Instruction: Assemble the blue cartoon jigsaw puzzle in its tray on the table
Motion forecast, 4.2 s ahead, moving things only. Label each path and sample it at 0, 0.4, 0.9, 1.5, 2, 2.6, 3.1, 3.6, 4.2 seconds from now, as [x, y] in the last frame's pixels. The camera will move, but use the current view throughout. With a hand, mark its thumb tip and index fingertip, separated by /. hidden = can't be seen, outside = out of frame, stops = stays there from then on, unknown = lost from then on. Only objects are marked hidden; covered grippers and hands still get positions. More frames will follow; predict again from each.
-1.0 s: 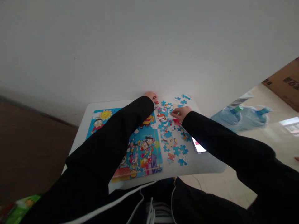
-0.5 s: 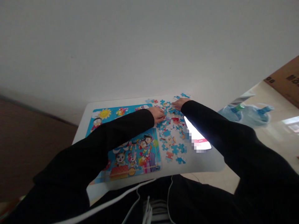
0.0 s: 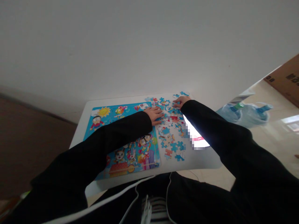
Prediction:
yellow-orange puzzle piece: hidden hidden hidden hidden hidden hidden [164, 109] [150, 112] [146, 114]
left hand: [160, 122]/[164, 115] [162, 123]/[163, 108] [160, 126]/[162, 116] [169, 124]/[171, 117] [170, 119]/[171, 116] [175, 110]/[173, 109] [164, 105]/[162, 107] [148, 108]/[147, 112] [145, 123]/[148, 119]
right hand: [174, 105]/[173, 102] [176, 114]/[174, 109] [184, 109]/[184, 107] [178, 109]/[178, 108] [177, 113]/[174, 107] [185, 109]/[184, 103] [179, 113]/[176, 108] [151, 112]/[149, 110] [149, 114]/[148, 112]

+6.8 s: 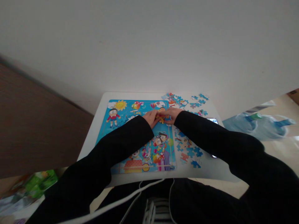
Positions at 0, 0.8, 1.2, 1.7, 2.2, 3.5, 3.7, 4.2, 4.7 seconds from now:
left hand: [160, 119]/[158, 115] [160, 120]/[163, 116] [162, 122]/[165, 114] [160, 121]/[163, 116] [162, 122]/[164, 116] [162, 126]/[164, 116] stops
right hand: [166, 121]/[157, 114] [165, 117]/[163, 112] [165, 117]/[163, 113] [167, 115]/[165, 111] [163, 115]/[163, 116] [194, 107]/[191, 103] [203, 102]/[201, 99] [204, 103]/[199, 100] [210, 102]/[209, 97]

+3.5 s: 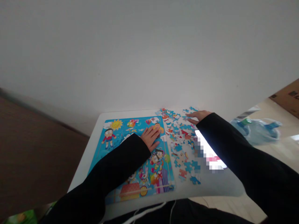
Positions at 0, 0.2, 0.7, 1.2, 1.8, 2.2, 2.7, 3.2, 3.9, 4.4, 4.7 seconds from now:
smartphone with lit screen: [209, 149] [209, 149] [209, 149] [209, 149] [209, 149] [209, 149] [209, 149] [209, 149] [213, 147] [219, 149] [217, 149]
left hand: [159, 142]/[160, 131] [159, 142]/[159, 131] [158, 141]/[159, 131] [158, 141]/[159, 131] [158, 141]/[159, 131] [158, 141]/[161, 131] [173, 168]/[179, 155] [174, 171]/[180, 159] [175, 173]/[180, 157] [180, 168]/[184, 151] [175, 168]/[179, 150]
right hand: [187, 120]/[184, 116] [195, 114]/[192, 111] [196, 115]/[191, 112] [201, 113]/[200, 108] [196, 115]/[196, 110] [186, 138]/[183, 130] [184, 145]/[182, 135] [204, 179]/[200, 173] [209, 159]/[227, 145] [213, 161]/[227, 152] [216, 151]/[219, 139]

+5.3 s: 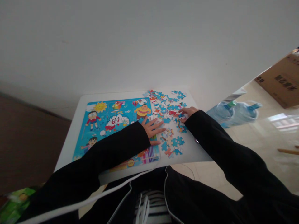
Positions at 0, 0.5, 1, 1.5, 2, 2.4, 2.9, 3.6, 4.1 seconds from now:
left hand: [159, 143]/[165, 129] [157, 138]/[160, 127] [115, 138]/[116, 120] [131, 161]/[127, 143] [129, 152]/[127, 139] [127, 155]/[123, 142] [171, 152]/[164, 134] [134, 134]/[129, 120] [116, 131]/[113, 121]
right hand: [181, 119]/[178, 112] [171, 130]/[167, 126] [167, 139]/[163, 130] [140, 139]/[136, 133] [161, 127]/[160, 117] [142, 155]/[135, 146] [177, 122]/[179, 114] [135, 140]/[131, 131] [130, 147]/[128, 128]

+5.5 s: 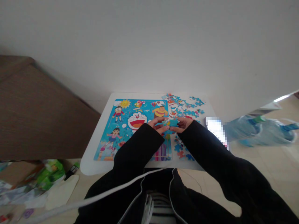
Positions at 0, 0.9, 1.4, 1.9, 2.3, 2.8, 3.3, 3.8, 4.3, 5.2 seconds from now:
blue and yellow puzzle section: [172, 125] [188, 136] stops
left hand: [169, 127]/[167, 119] [169, 135]/[172, 124] [163, 146]/[166, 129] [170, 121]/[166, 107] [169, 120]/[166, 108] [168, 120]/[165, 108] [168, 120]/[166, 108] [168, 120]/[166, 108] [168, 120]/[168, 109] [169, 120]/[165, 108]
right hand: [169, 129]/[168, 123] [191, 133]/[187, 124] [197, 126]/[193, 118] [197, 100]/[195, 98] [189, 101]/[189, 98] [176, 104]/[175, 100] [178, 102]/[178, 95] [188, 100]/[188, 96] [182, 108]/[180, 104] [176, 103]/[176, 102]

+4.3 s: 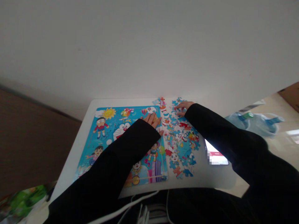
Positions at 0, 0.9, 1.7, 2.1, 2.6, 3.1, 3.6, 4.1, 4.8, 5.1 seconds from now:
blue and white puzzle piece: hidden [173, 107] [157, 108] [156, 107] [154, 109] stops
left hand: [162, 130]/[161, 117] [162, 131]/[157, 116] [162, 131]/[157, 116] [162, 131]/[158, 116] [161, 128]/[155, 113] [161, 126]/[156, 113] [156, 123]/[156, 108] [110, 158]/[107, 141] [137, 190]/[136, 171] [138, 193]/[137, 173]
right hand: [177, 114]/[174, 109] [169, 109]/[169, 107] [156, 108]/[157, 107] [155, 106]/[155, 106] [155, 110]/[155, 111] [157, 111]/[155, 112] [181, 110]/[175, 105] [174, 179]/[168, 172] [180, 167]/[179, 161] [177, 154]/[177, 145]

